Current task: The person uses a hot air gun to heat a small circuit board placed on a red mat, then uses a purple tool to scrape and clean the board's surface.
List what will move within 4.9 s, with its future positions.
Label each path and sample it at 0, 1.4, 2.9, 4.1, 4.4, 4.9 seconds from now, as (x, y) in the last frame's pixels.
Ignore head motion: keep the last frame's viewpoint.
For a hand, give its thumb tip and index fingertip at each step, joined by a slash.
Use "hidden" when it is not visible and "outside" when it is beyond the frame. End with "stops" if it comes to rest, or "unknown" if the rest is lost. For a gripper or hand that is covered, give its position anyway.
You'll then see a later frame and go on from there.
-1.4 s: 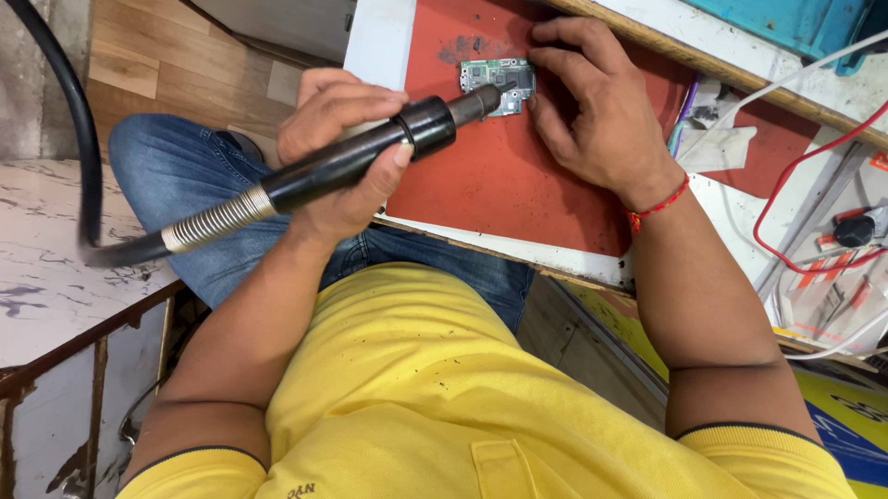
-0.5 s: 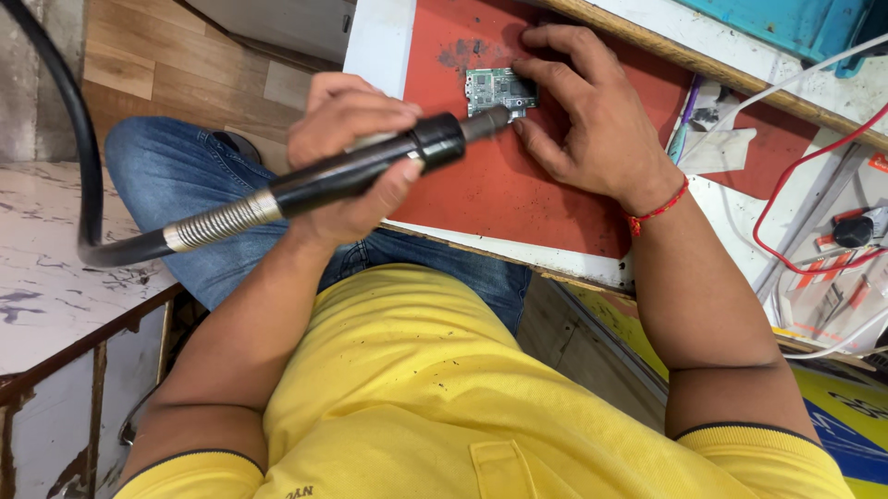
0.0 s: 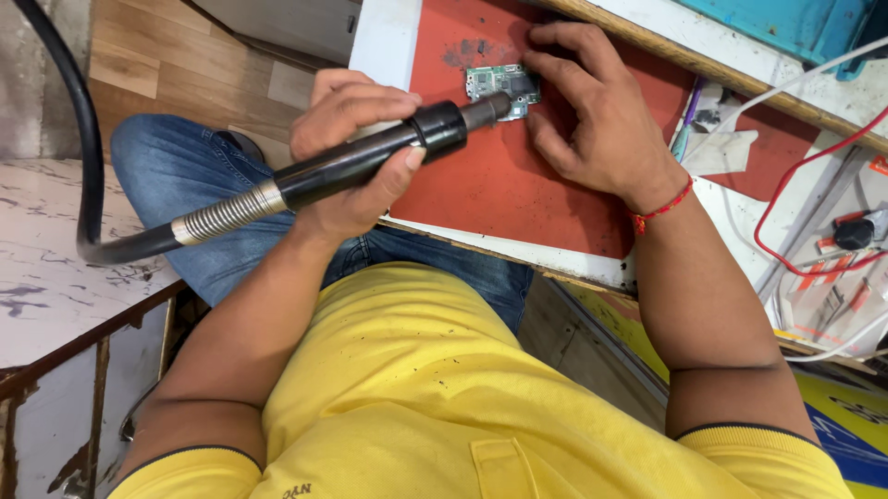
left hand: (420, 156)/(407, 110) (407, 156)/(398, 117) (418, 153)/(400, 111) (400, 123)/(378, 83) (413, 141)/(398, 103) (419, 154)/(401, 111)

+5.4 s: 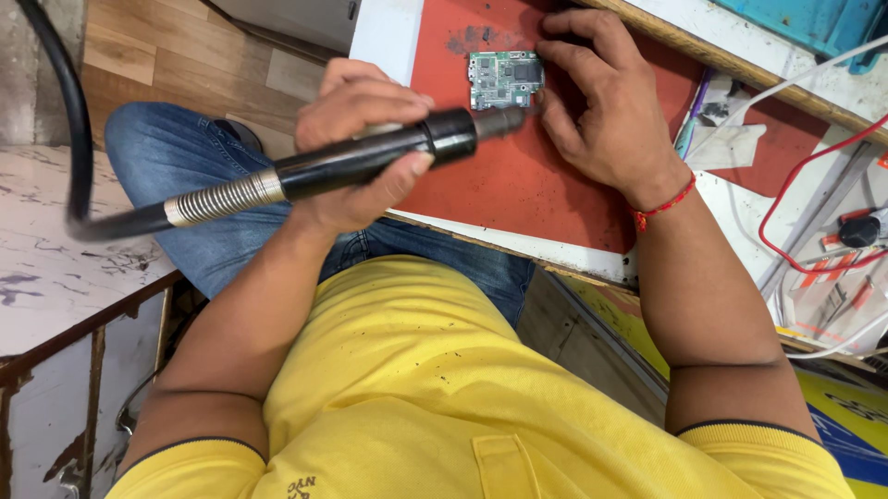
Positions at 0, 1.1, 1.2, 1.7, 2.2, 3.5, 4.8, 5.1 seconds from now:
black hot air gun: (350, 162) (342, 142) (347, 159) (354, 160) (357, 157) (342, 152) (364, 139) (366, 143)
small green circuit board: (504, 79) (510, 86) (504, 80) (507, 80) (509, 82) (530, 80) (549, 95) (558, 100)
left hand: (427, 163)/(419, 122) (415, 124)/(400, 84) (428, 155)/(419, 116) (433, 154)/(423, 110) (431, 144)/(418, 99) (419, 132)/(402, 94) (433, 140)/(428, 101) (435, 146)/(430, 102)
right hand: (552, 99)/(549, 57) (553, 100)/(550, 59) (550, 98)/(548, 57) (552, 97)/(549, 55) (547, 99)/(551, 60) (544, 113)/(554, 48) (570, 127)/(587, 81) (587, 130)/(599, 87)

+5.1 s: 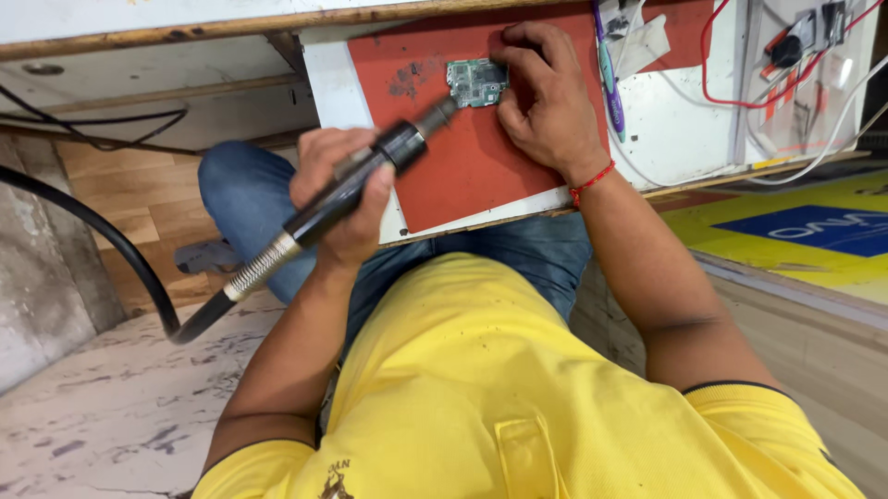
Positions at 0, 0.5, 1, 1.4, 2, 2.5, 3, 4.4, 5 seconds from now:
black hot air gun: (340, 194) (349, 189) (360, 194) (365, 200) (362, 188) (355, 188) (362, 193) (359, 185) (374, 197)
small green circuit board: (477, 82) (490, 97) (486, 103) (485, 105) (482, 123) (485, 101) (479, 103) (479, 109) (472, 104)
left hand: (390, 169)/(370, 140) (401, 170)/(385, 144) (414, 181)/(400, 151) (421, 184)/(406, 151) (414, 170)/(394, 137) (409, 166)/(389, 136) (418, 177)/(403, 144) (408, 164)/(386, 134) (428, 182)/(411, 150)
right hand: (514, 91)/(502, 54) (532, 109)/(518, 76) (526, 111)/(518, 78) (520, 111)/(518, 78) (512, 124)/(508, 91) (515, 113)/(516, 77) (510, 114)/(511, 78) (509, 113)/(504, 75) (505, 116)/(503, 84)

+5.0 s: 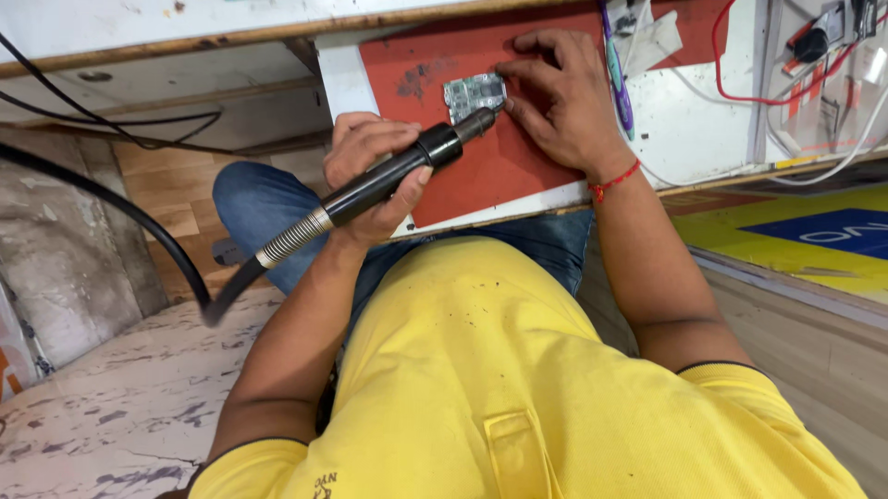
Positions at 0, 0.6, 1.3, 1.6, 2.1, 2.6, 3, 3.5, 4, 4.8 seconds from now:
black hot air gun: (375, 187) (362, 178) (372, 181) (384, 183) (393, 178) (392, 182) (383, 177) (383, 177) (390, 182) (389, 167)
small green circuit board: (475, 96) (483, 95) (484, 103) (481, 98) (487, 93) (489, 96) (490, 94) (487, 95) (488, 90) (492, 103)
left hand: (427, 172)/(411, 140) (414, 151)/(397, 122) (422, 161)/(403, 131) (432, 173)/(418, 138) (446, 172)/(432, 135) (445, 171)/(430, 139) (437, 161)/(421, 131) (439, 165)/(422, 132) (442, 173)/(431, 140) (436, 152)/(419, 120)
right hand: (508, 107)/(505, 74) (519, 98)/(506, 64) (512, 100)/(500, 65) (516, 100)/(506, 65) (525, 98)/(518, 69) (526, 102)/(514, 68) (525, 101)/(517, 69) (524, 101)/(516, 69) (527, 97)/(519, 65) (523, 108)/(517, 77)

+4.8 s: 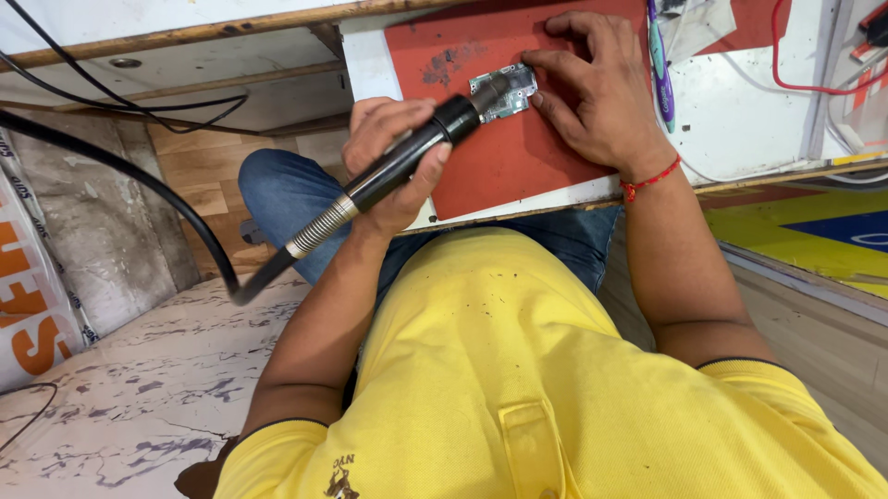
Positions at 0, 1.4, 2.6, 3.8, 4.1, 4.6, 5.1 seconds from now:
black hot air gun: (397, 162) (388, 157) (386, 165) (385, 172) (382, 169) (382, 168) (375, 167)
small green circuit board: (505, 91) (522, 74) (501, 94) (499, 88) stops
right hand: (538, 97)/(532, 63) (557, 75)/(548, 40) (537, 94)/(528, 63) (536, 91)/(529, 60) stops

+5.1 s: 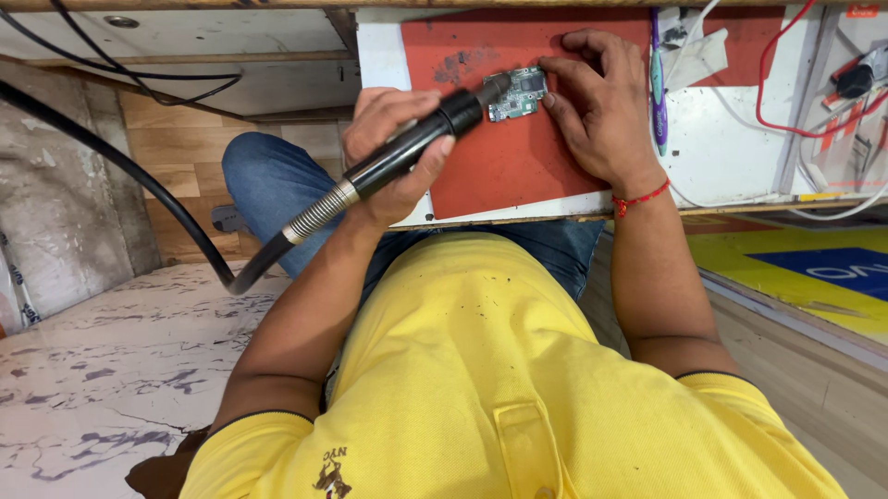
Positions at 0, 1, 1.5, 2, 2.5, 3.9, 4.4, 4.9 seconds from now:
black hot air gun: (394, 155) (398, 165) (401, 167) (398, 160) (396, 156) (121, 17) hidden hidden
small green circuit board: (515, 93) (522, 77) (524, 80) (526, 84) (512, 101) (502, 78) stops
left hand: (454, 146)/(438, 112) (457, 158)/(443, 123) (455, 155)/(445, 122) (449, 146)/(433, 113) (450, 139)/(434, 109) (120, 41)/(137, 4) unknown
right hand: (548, 100)/(548, 70) (544, 109)/(551, 60) (548, 105)/(561, 54) (556, 96)/(556, 54) (543, 103)/(547, 73) (530, 152)/(563, 100) (505, 177)/(524, 139) (579, 132)/(600, 100)

